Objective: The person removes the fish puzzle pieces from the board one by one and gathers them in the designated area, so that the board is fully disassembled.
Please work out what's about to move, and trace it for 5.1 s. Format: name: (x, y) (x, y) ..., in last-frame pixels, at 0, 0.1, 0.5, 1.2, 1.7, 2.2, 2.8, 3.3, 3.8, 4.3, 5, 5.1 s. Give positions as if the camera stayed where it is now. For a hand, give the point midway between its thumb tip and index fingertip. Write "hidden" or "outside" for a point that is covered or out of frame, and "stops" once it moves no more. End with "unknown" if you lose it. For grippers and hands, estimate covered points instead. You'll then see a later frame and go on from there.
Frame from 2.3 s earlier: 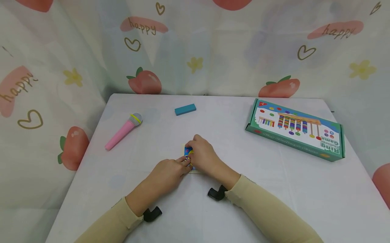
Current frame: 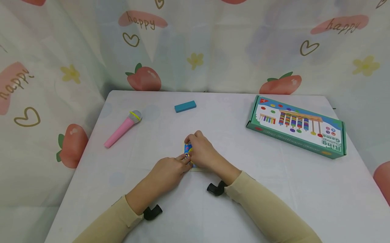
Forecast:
blue corner puzzle piece: (188, 147) (188, 147) (188, 147) (188, 147) (188, 147) (193, 144) (219, 143) (223, 144) stops
right hand: (194, 148) (195, 148) (195, 148) (195, 145) (195, 144) (201, 139) (226, 138) (231, 140) (231, 140) (228, 138) (199, 150) (199, 151)

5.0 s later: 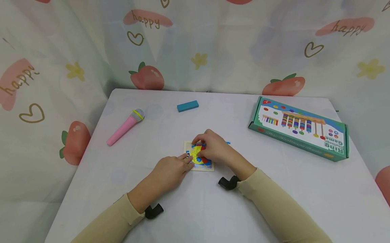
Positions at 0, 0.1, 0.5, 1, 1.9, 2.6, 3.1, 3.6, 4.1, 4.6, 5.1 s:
yellow, blue and red edge puzzle piece: (198, 148) (198, 148) (198, 147) (198, 148) (197, 148) (197, 149) (212, 148) (238, 146) (242, 148) stops
right hand: (201, 150) (201, 151) (201, 152) (201, 151) (203, 149) (204, 147) (220, 145) (245, 143) (248, 144) (247, 145) (242, 141)

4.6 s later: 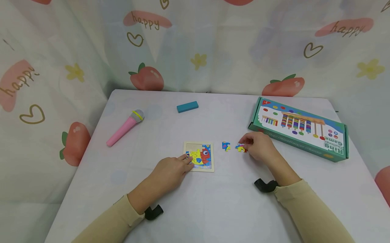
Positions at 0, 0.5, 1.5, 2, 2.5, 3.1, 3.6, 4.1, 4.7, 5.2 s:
blue and red corner puzzle piece: (207, 148) (207, 148) (207, 149) (207, 149) (207, 148) (206, 148) (204, 148) (209, 149) (254, 152) (258, 151)
right hand: (247, 146) (242, 142) (208, 154) (209, 154) (208, 149) (209, 149) (209, 150) (215, 150) (260, 148) (265, 148)

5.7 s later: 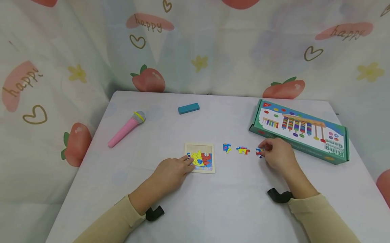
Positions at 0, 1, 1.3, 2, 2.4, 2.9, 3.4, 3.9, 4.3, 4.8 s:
fish tail puzzle piece: (190, 156) (190, 156) (190, 156) (191, 157) (191, 158) (193, 154) (211, 154) (228, 161) stops
right hand: (266, 150) (201, 151) (200, 153) (198, 156) (198, 157) (199, 152) (217, 154) (233, 160) stops

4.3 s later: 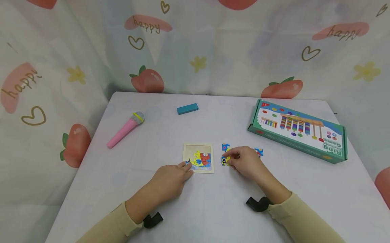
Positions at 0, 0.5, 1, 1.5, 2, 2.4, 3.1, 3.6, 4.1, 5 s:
yellow fish body puzzle piece: (198, 159) (198, 159) (198, 159) (198, 159) (198, 159) (198, 158) (198, 157) (199, 157) (218, 160) (242, 163)
right hand: (232, 159) (232, 160) (228, 151) (205, 154) (204, 155) (204, 156) (205, 155) (205, 153) (226, 155) (249, 158)

